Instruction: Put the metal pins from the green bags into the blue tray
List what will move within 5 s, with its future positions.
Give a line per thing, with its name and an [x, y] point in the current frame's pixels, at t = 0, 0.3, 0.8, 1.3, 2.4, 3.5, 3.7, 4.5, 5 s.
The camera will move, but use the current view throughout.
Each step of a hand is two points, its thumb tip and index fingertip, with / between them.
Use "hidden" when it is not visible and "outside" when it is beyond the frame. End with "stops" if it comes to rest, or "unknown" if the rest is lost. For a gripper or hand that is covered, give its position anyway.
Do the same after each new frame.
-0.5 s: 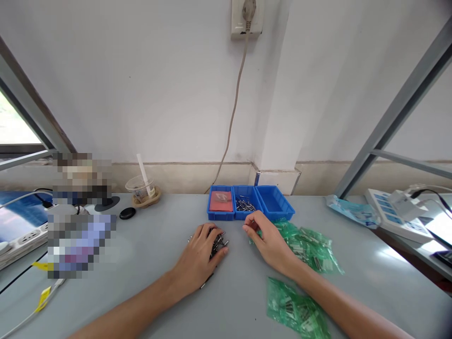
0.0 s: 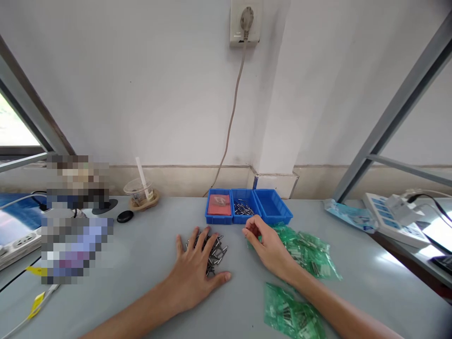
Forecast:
single metal pin: [245, 229] [244, 230] [243, 234] [246, 231] [245, 223] [252, 217] [251, 217] [247, 220] [246, 224]
left hand: [228, 275]/[219, 236] [227, 265]/[224, 238] [225, 260]/[234, 244] [221, 253]/[231, 249] [223, 255]/[229, 248] [223, 252]/[229, 248] [223, 252]/[229, 248] [224, 253]/[231, 245] [224, 253]/[230, 244]
right hand: [246, 229]/[248, 235] [246, 229]/[248, 233] [246, 229]/[249, 234] [249, 226]/[251, 231] [248, 225]/[257, 230] [252, 220]/[256, 224] [251, 221]/[254, 225] [250, 220]/[247, 227] [248, 225]/[251, 229]

